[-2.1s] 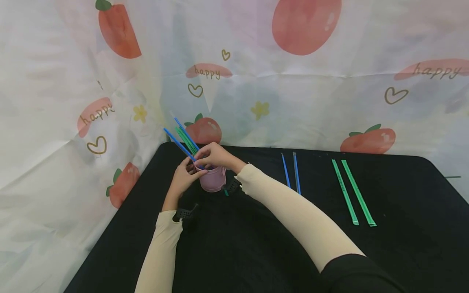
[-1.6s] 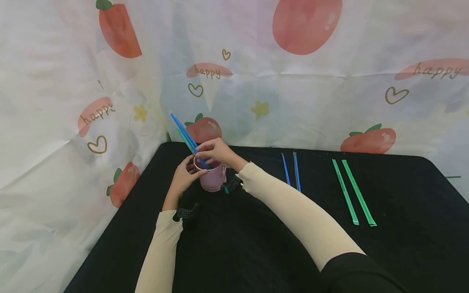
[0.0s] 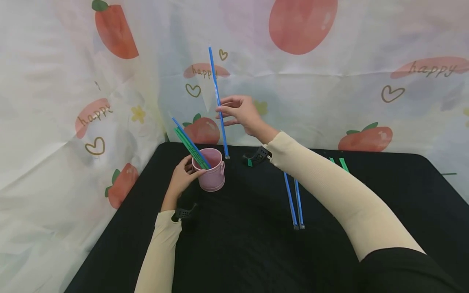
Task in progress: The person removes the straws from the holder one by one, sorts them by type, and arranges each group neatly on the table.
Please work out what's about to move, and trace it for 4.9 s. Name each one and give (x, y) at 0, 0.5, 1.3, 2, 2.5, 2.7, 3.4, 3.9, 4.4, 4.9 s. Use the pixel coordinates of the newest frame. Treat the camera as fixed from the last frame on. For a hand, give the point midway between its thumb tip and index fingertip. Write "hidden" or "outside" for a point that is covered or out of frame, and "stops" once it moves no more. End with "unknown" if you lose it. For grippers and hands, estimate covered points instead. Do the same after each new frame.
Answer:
blue wrapped straw: (219, 104) (246, 121) (271, 164) (275, 180) (277, 183) (277, 184) (276, 184) (277, 186) stops
right hand: (226, 106) (253, 119) (279, 160) (283, 175) (284, 178) (284, 179) (283, 180) (283, 183) (284, 181) (283, 176)

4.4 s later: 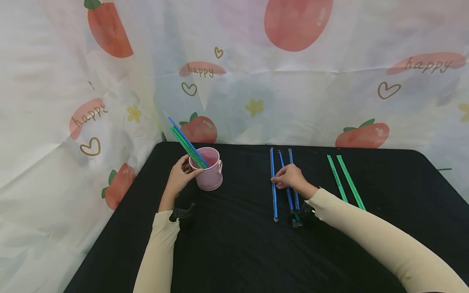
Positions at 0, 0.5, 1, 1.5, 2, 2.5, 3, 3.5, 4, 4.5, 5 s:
blue wrapped straw: (274, 185) (268, 174) stops
right hand: (281, 179) (281, 173) (278, 164) (264, 154) (239, 143) (214, 146) (205, 154) (202, 156) (201, 157) (199, 160) (199, 163)

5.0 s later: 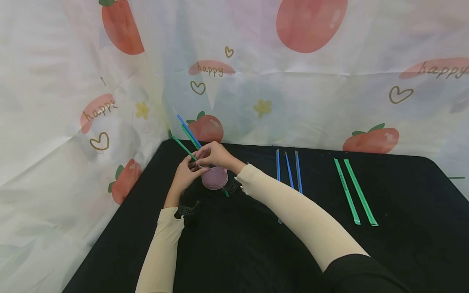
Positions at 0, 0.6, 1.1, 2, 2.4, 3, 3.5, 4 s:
green wrapped straw: (193, 155) (195, 148) (198, 142) (207, 113) (219, 117) (251, 136) (291, 146) (335, 159)
right hand: (205, 161) (206, 153) (207, 143) (216, 111) (228, 116) (258, 133) (297, 142) (342, 151)

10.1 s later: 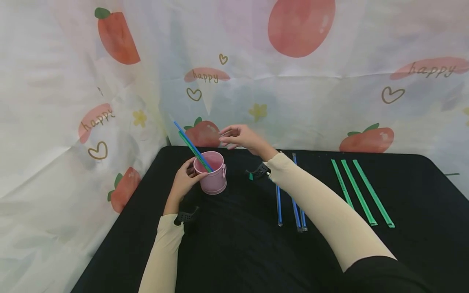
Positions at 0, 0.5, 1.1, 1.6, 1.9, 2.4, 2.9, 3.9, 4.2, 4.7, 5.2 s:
blue wrapped straw: (194, 148) (194, 148) (194, 148) (190, 152) (188, 155) (190, 155) (193, 149) (201, 126) (208, 107) (238, 108) (263, 134)
right hand: (229, 137) (213, 146) (207, 149) (204, 156) (204, 161) (205, 163) (206, 154) (209, 127) (216, 112) (244, 111) (268, 132)

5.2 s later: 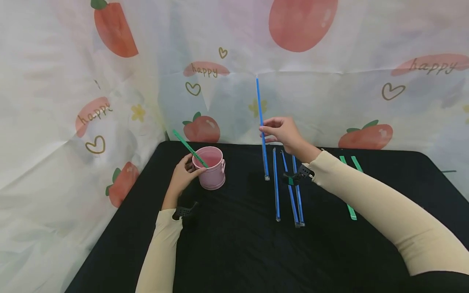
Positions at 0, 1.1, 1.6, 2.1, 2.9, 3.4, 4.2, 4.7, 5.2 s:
blue wrapped straw: (262, 129) (265, 173) (266, 178) stops
right hand: (268, 127) (272, 169) (273, 173) (271, 175) (271, 177) (272, 176) (274, 158) (267, 141) (251, 132)

